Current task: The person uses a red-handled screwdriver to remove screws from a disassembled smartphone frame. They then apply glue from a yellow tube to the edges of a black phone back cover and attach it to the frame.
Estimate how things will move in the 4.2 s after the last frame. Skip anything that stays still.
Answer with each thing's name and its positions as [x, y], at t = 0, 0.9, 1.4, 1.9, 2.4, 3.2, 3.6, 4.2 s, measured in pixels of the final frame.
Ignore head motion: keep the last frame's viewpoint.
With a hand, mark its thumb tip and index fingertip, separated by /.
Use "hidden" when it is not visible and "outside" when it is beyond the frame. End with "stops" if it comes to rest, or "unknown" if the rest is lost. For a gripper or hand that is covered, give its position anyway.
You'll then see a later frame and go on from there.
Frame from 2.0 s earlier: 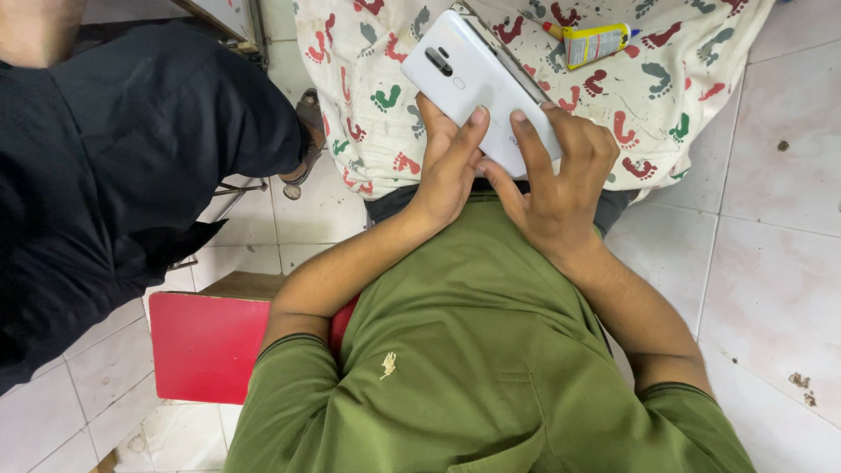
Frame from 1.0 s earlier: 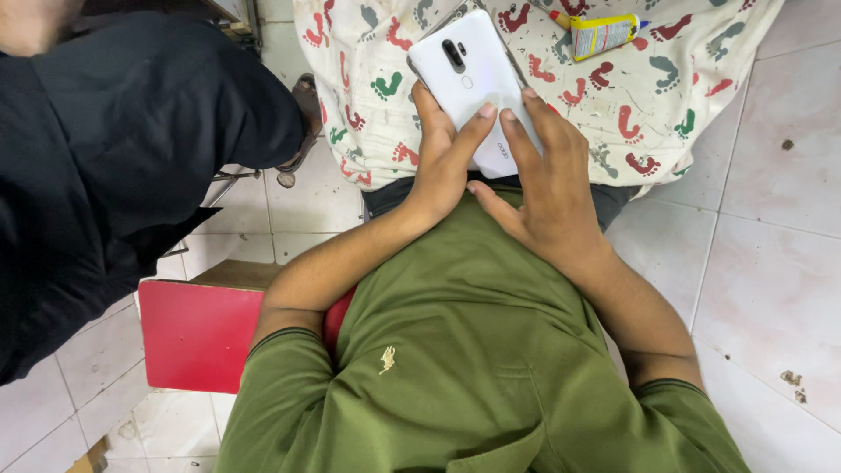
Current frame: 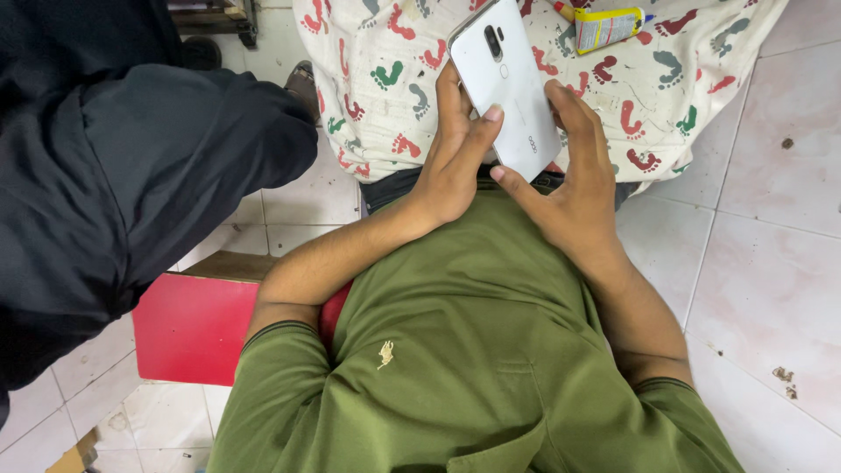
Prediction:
smartphone body with exposed internals: [506, 87] [488, 102] [464, 83] [466, 72] [487, 95] stops
white phone back cover with black inside: [506, 87] [542, 94] [576, 120] [532, 125] [534, 120] [540, 117] stops
left hand: [492, 114]/[475, 46] [499, 109]/[436, 27] [512, 113]/[503, 68] [529, 133]/[517, 82] [528, 138]/[518, 102] [516, 120]/[513, 116] [519, 121]/[504, 96] [507, 117]/[514, 98]
right hand: [497, 175]/[558, 89] [545, 190]/[558, 130] [628, 198]/[604, 137] [553, 207]/[556, 145] [544, 206]/[551, 148] [546, 206]/[557, 147] [545, 206]/[559, 147] [527, 199]/[560, 151]

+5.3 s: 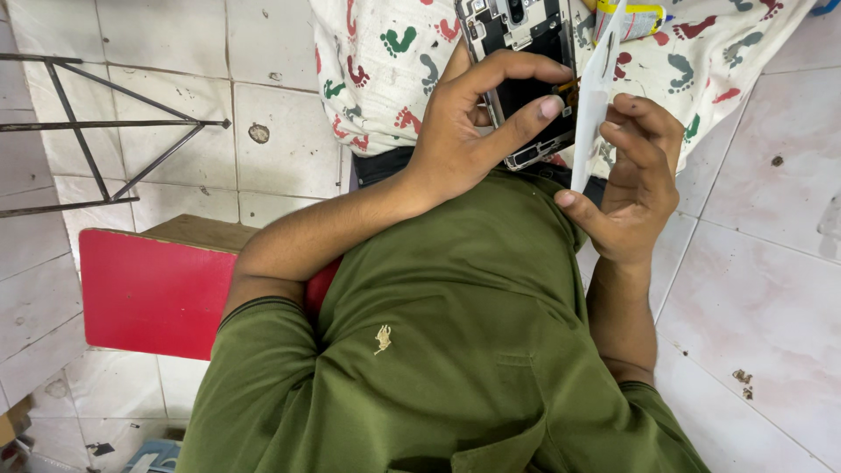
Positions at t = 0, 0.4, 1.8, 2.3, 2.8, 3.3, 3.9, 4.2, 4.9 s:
smartphone body with exposed internals: [523, 72] [523, 77] [530, 68] [533, 68] [531, 64] [558, 68] [583, 76] [571, 69] [566, 52]
white phone back cover with black inside: [595, 99] [589, 95] [587, 69] [593, 75] [588, 74] [605, 80] [628, 90] [617, 82] [607, 69]
left hand: [549, 113]/[555, 80] [533, 91]/[502, 2] [515, 104]/[507, 14] [513, 106]/[512, 26] [520, 100]/[515, 27] [517, 104]/[526, 39] [536, 124]/[539, 50] [529, 115]/[521, 29] [530, 101]/[514, 2]
right hand: [559, 194]/[604, 134] [547, 193]/[594, 137] [520, 181]/[579, 129] [524, 191]/[587, 131] [520, 189]/[579, 133] [519, 194]/[590, 127] [533, 198]/[603, 143] [532, 191]/[599, 131] [529, 185]/[596, 122]

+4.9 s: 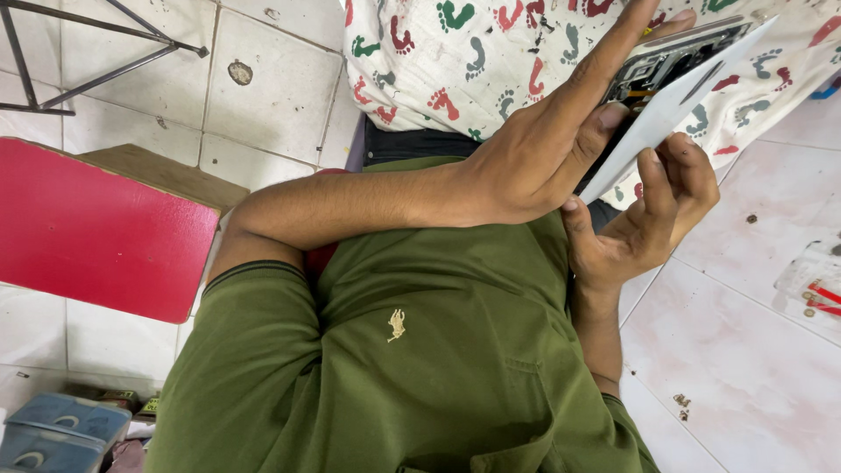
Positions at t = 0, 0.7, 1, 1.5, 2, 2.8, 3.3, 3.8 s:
smartphone body with exposed internals: [644, 81] [632, 79] [621, 79] [617, 81] [631, 84] [641, 85] [627, 83] [626, 77]
white phone back cover with black inside: [668, 108] [661, 104] [650, 98] [651, 100] [656, 105] [664, 102] [654, 101] [654, 100]
left hand: [586, 119]/[616, 18] [578, 120]/[624, 34] [571, 122]/[618, 40] [562, 121]/[612, 46] [558, 120]/[611, 53] [565, 127]/[619, 62] [567, 122]/[618, 57] [568, 118]/[621, 52]

